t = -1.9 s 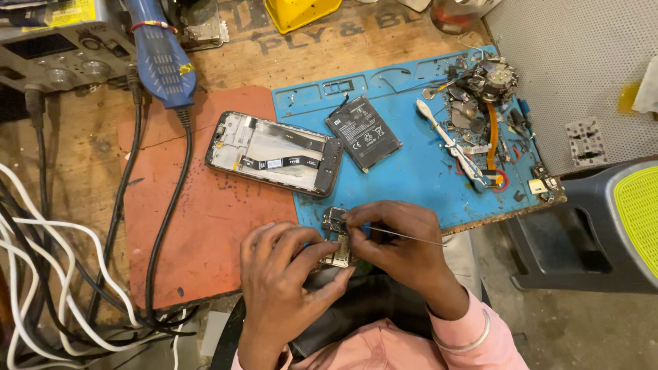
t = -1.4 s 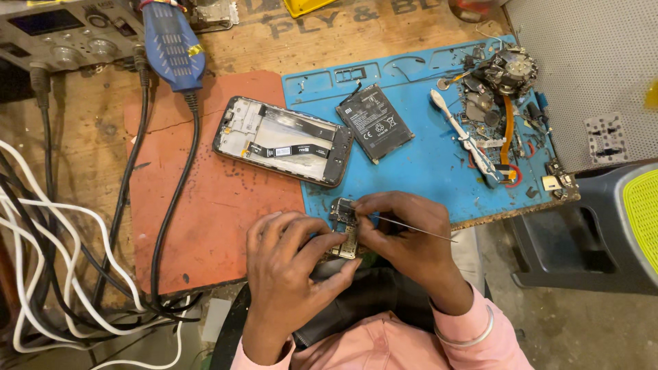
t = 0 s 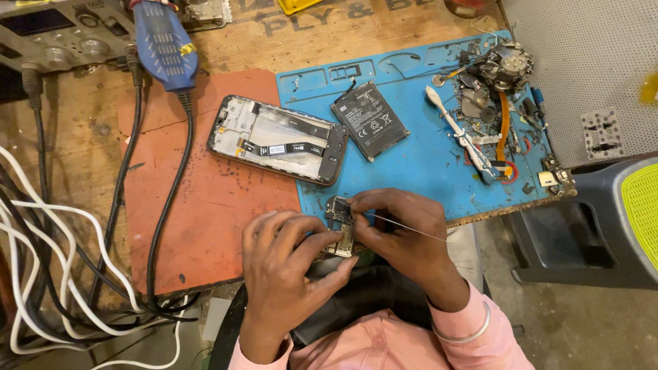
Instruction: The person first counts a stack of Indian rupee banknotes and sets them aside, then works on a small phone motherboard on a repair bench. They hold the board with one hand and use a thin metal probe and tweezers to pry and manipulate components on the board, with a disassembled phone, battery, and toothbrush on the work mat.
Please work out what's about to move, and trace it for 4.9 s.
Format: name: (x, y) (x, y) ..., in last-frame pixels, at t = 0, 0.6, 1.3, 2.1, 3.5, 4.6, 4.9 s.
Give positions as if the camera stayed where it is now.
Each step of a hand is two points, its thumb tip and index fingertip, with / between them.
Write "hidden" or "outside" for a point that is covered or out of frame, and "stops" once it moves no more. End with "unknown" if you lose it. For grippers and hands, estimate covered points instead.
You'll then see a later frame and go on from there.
small phone motherboard: (340, 226) (338, 227) (323, 221) (321, 219) (322, 218) stops
thin metal tweezers: (403, 226) (409, 222) (415, 215) (408, 203) (405, 209) stops
left hand: (350, 259)/(334, 236) (348, 259)/(333, 235) (306, 247)/(305, 208) (330, 233)/(319, 206) stops
right hand: (358, 217)/(361, 206) (359, 211)/(363, 201) (369, 209)/(376, 200) (360, 214)/(376, 199) (359, 215)/(372, 202) (359, 216)/(376, 205) (360, 219)/(376, 207)

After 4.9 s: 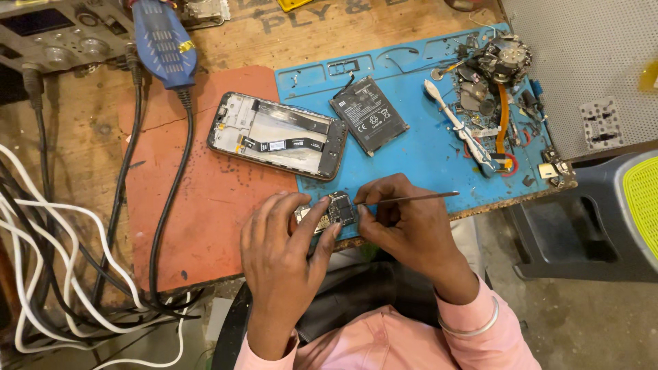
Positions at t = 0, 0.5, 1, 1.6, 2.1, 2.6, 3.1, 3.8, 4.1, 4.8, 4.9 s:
thin metal tweezers: (405, 199) (407, 201) (407, 197) (410, 197) (410, 194) (412, 194) (424, 193) (392, 216) (405, 206) (453, 223) (429, 245)
right hand: (361, 211)/(377, 199) (362, 209)/(377, 198) (362, 207)/(377, 197) (362, 207)/(380, 196) (363, 203)/(379, 193) (361, 199)/(379, 188) (367, 196)/(386, 185) (372, 188)/(390, 182) (380, 182)/(391, 174) (428, 194)/(419, 183) (408, 212)/(399, 204)

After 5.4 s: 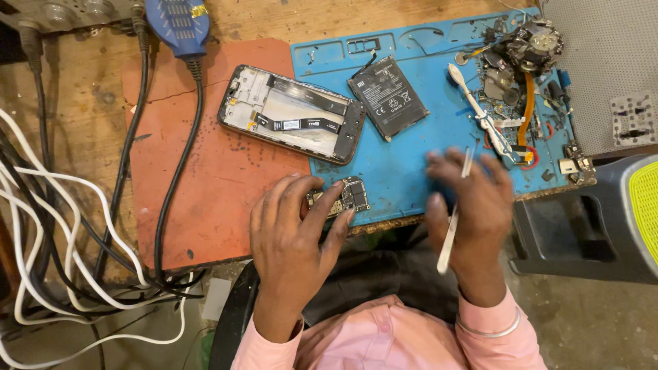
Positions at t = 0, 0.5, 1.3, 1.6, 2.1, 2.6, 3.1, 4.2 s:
thin metal tweezers: (455, 213) (427, 222) (424, 237) (401, 249) (397, 246) (401, 244) (404, 243) (400, 239)
right hand: (441, 193)/(435, 175) (401, 195)/(401, 174) (382, 218)/(384, 205) (381, 226)/(376, 210) (379, 218)/(375, 205) stops

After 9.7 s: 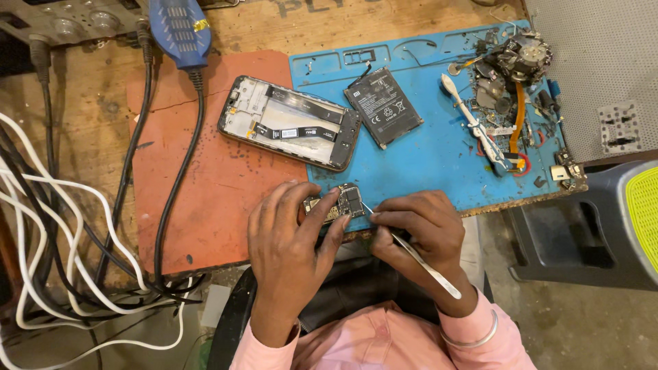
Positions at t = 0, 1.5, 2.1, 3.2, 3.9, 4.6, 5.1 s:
thin metal tweezers: (408, 249) (431, 197) (412, 189) (410, 187) (415, 188) (410, 189) (409, 187)
right hand: (378, 223)/(377, 215) (429, 215)/(434, 187) (391, 196)/(378, 179) (387, 201)/(373, 181) (389, 200)/(380, 184) (388, 205)/(373, 186) (387, 203)/(369, 184)

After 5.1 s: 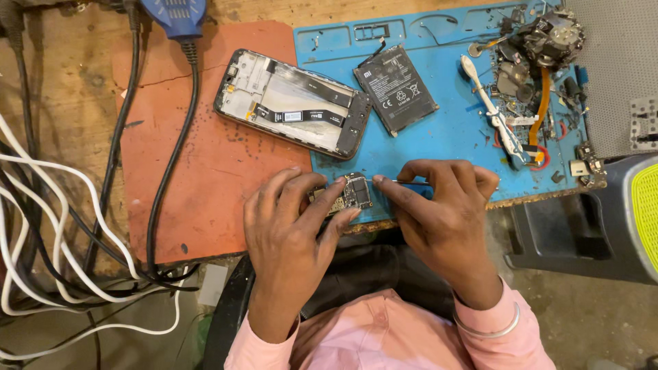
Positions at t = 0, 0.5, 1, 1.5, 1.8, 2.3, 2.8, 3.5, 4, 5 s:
thin metal tweezers: (422, 184) (421, 190) (421, 200) (421, 198) (420, 198) (422, 200) (426, 208) (424, 199) stops
right hand: (397, 199)/(378, 179) (408, 209)/(379, 179) (393, 211)/(380, 184) (392, 209)/(379, 183) (392, 210)/(380, 185) (393, 215)/(382, 192) (392, 215)/(380, 194) (395, 215)/(382, 193) stops

